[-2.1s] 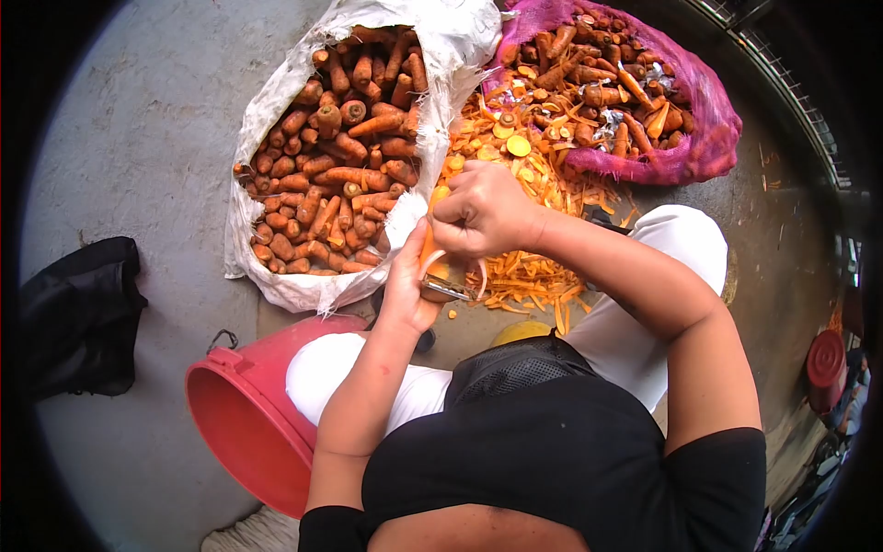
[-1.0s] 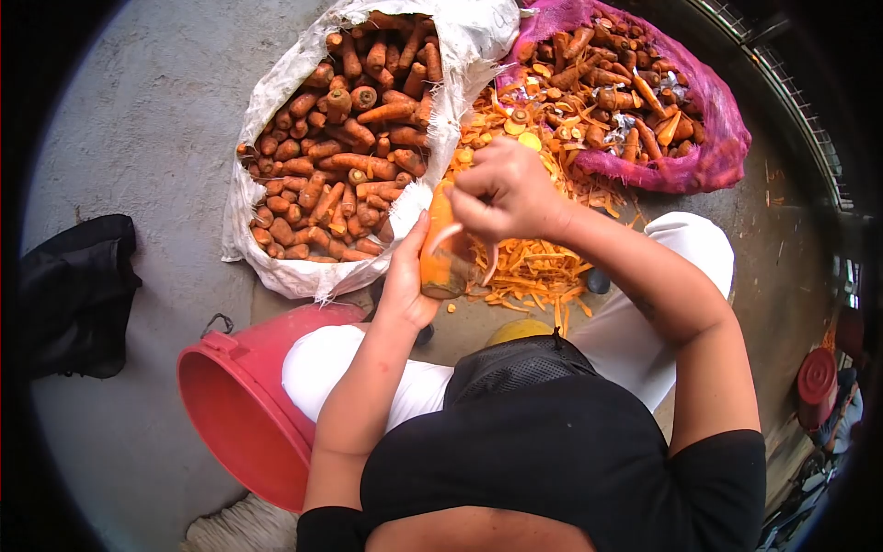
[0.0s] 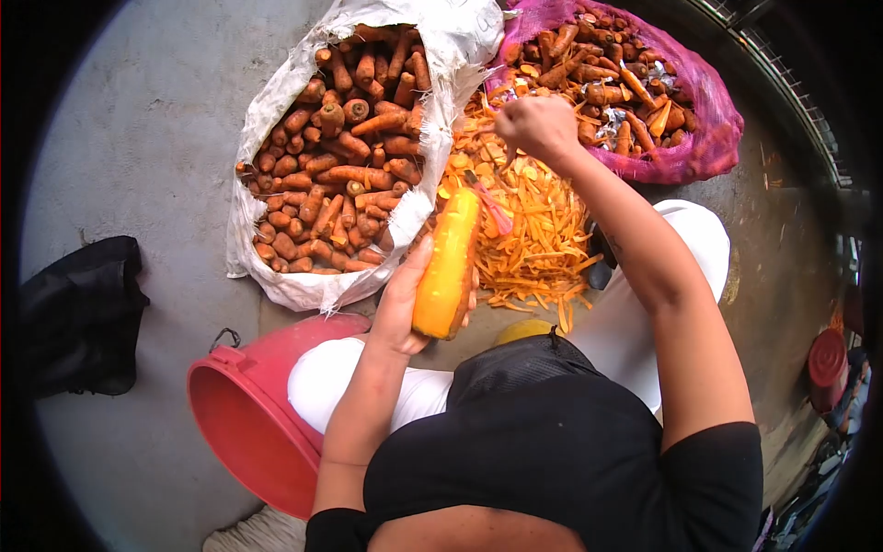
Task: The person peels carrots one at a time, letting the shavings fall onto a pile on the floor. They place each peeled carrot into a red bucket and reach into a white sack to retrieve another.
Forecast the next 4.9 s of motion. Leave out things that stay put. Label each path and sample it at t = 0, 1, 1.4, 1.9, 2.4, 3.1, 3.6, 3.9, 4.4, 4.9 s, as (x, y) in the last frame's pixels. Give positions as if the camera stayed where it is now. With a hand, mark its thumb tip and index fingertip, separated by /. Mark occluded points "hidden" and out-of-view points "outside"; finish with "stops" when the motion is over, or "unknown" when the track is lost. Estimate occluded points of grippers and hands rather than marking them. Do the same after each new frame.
large carrot: (448, 265) (447, 260) (449, 264) (431, 249) (444, 253) (428, 244) (438, 249) (450, 256) (435, 251) (454, 258)
pink Y-shaped peeler: (497, 152) (463, 234) (493, 150) (444, 246) (459, 236) (463, 172) (454, 277) (489, 143) (449, 272) (503, 139)
left hand: (416, 233)/(461, 238) (423, 228)/(458, 226) (416, 242)/(459, 242) (402, 222)/(437, 215) (417, 226)/(452, 225) (396, 227)/(441, 221) (412, 219)/(452, 220) (424, 231)/(468, 233) (410, 221)/(445, 219) (427, 232)/(470, 233)
right hand: (499, 111)/(510, 129) (453, 183)/(471, 192) (487, 112)/(495, 126) (429, 190)/(461, 200) (451, 188)/(471, 193) (465, 128)/(476, 151) (444, 224)/(471, 226) (495, 106)/(508, 122) (436, 221)/(463, 225) (512, 102)/(518, 113)

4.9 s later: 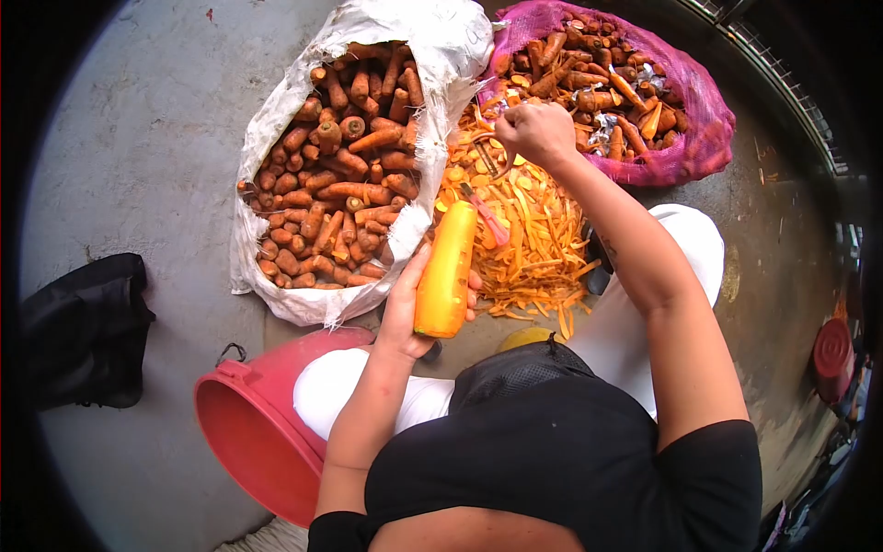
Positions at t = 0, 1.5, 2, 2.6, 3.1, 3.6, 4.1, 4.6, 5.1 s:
pink Y-shaped peeler: (493, 152) (484, 144) (446, 287) (476, 169) (443, 290) (474, 153) (442, 291) (450, 271) (442, 247)
left hand: (420, 246)/(462, 245) (407, 248)/(450, 250) (410, 245)/(443, 239) (421, 255)/(460, 263) (408, 248)/(441, 245) (420, 257)/(456, 263) (407, 245)/(441, 247) (409, 247)/(450, 253) (405, 251)/(442, 246)
right hand: (499, 115)/(506, 126) (499, 110)/(498, 133) (429, 241)/(454, 240) (474, 139)/(494, 147) (427, 246)/(455, 243) (483, 118)/(500, 133) (428, 245)/(454, 245) (436, 226)/(460, 231) (432, 195)/(451, 208)

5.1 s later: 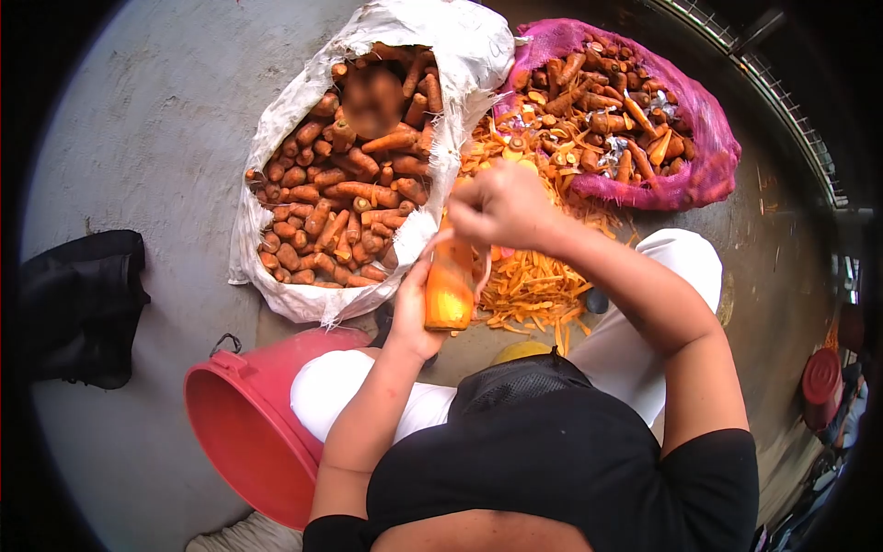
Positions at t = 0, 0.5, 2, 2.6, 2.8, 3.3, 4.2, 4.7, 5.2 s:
large carrot: (450, 279) (458, 288) (471, 289) (454, 267) (456, 266) (455, 256) (470, 284) (458, 275) (461, 276)
pink Y-shaped peeler: (462, 255) (465, 284) (489, 215) (484, 173) (486, 188) (493, 281) (491, 225) (480, 256) (472, 307)
left hand: (421, 255)/(457, 254) (432, 260)/(471, 271) (447, 257)/(479, 257) (428, 243)/(468, 239) (426, 242)/(472, 238) (429, 236)/(463, 221) (446, 250)/(481, 265) (432, 245)/(475, 251) (433, 240)/(472, 245)
right hand: (457, 203)/(474, 217) (453, 237)/(473, 241) (490, 169)/(504, 182) (487, 139)/(497, 164) (481, 145)/(498, 174) (479, 225)/(520, 234) (493, 176)/(501, 188) (475, 204)/(501, 216) (464, 262)/(488, 263)

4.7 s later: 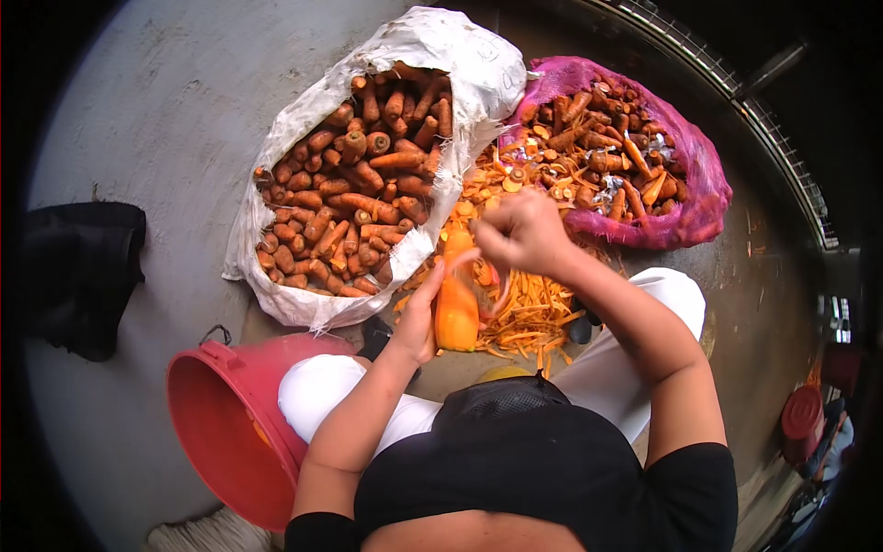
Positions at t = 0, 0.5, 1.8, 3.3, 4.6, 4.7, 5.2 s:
large carrot: (457, 291) (458, 293) (464, 307) (445, 300) stops
pink Y-shaped peeler: (480, 275) (468, 321) (490, 246) (497, 200) (460, 332) (460, 328) (499, 219)
left hand: (436, 261)/(474, 270) (437, 257)/(471, 265) (446, 271)/(481, 287) (424, 275)/(461, 282) (421, 276)/(459, 279) (422, 275)/(458, 278) (418, 272)/(463, 291)
right hand: (481, 227)/(502, 241) (464, 279)/(486, 282) (501, 202)/(503, 214) (511, 172)/(511, 190) (457, 285)/(477, 291) (457, 288)/(477, 293) (513, 178)/(510, 195)

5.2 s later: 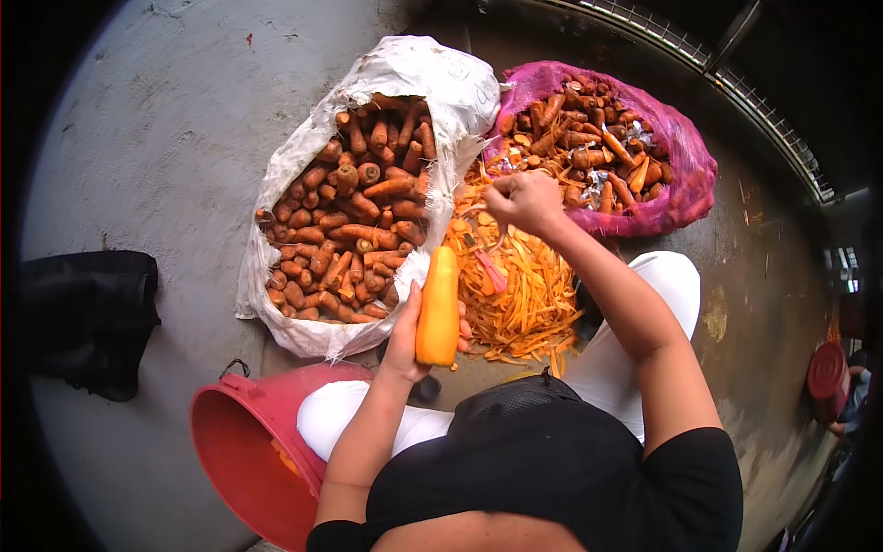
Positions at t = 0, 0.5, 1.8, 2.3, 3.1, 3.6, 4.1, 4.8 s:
large carrot: (439, 308) (436, 316) (445, 324) (443, 315) (441, 322) (446, 349) (441, 324) (443, 334)
pink Y-shaped peeler: (484, 226) (447, 321) (504, 221) (452, 330) (448, 359) (489, 218) (455, 364) (486, 240)
left hand: (413, 283)/(457, 296) (412, 283)/(451, 284) (417, 299)/(457, 303) (418, 288)/(446, 284) (422, 307)/(447, 299) (418, 329)/(456, 320) (417, 310)/(447, 300) (425, 319)/(441, 296)
right hand: (490, 186)/(491, 202) (437, 284)/(459, 286) (502, 185)/(516, 197) (446, 292)/(473, 294) (438, 327)/(462, 327) (480, 183)/(497, 188) (445, 331)/(464, 332) (484, 206)/(492, 226)

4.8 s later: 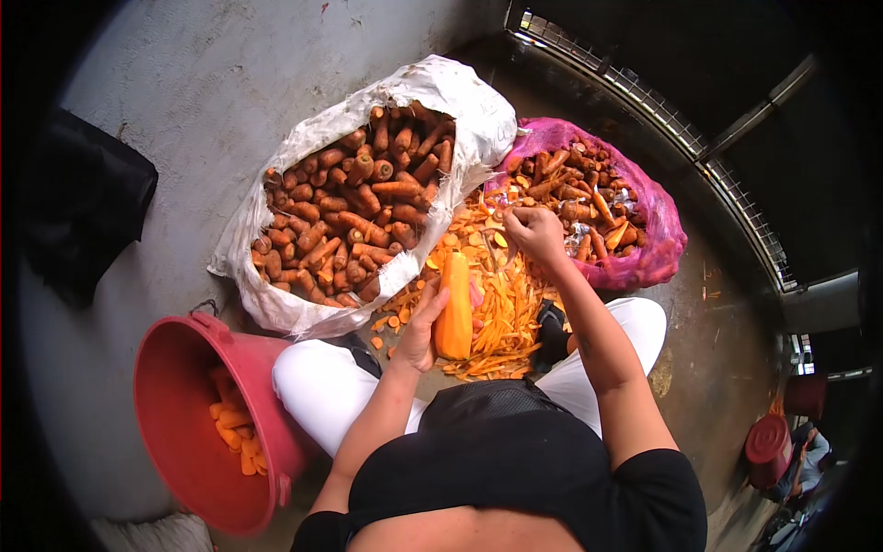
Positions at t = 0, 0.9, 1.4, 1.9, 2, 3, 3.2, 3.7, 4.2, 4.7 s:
large carrot: (454, 306) (464, 319) (456, 308) (461, 315) (465, 318) (464, 318) (453, 311) (463, 319) (460, 308) (465, 322)
pink Y-shaped peeler: (499, 241) (503, 241) (472, 307) (481, 267) (507, 229) (484, 253) (523, 242) (476, 301) (509, 245) (482, 294)
left hand: (445, 286)/(457, 275) (449, 292)/(474, 305) (437, 280)/(464, 286) (448, 289)/(467, 284) (452, 294)/(473, 295) (452, 293)/(473, 305) (436, 287)/(465, 299) (449, 290)/(471, 300) (443, 285)/(473, 296) (453, 293)/(470, 304)
right hand: (507, 212)/(506, 232) (503, 213)/(508, 221) (475, 272)/(489, 282) (486, 236)/(496, 246) (514, 210)/(523, 218) (490, 230)/(497, 238) (532, 222)/(537, 232) (479, 268)/(490, 275) (518, 222)/(522, 232) (484, 267)/(496, 273)

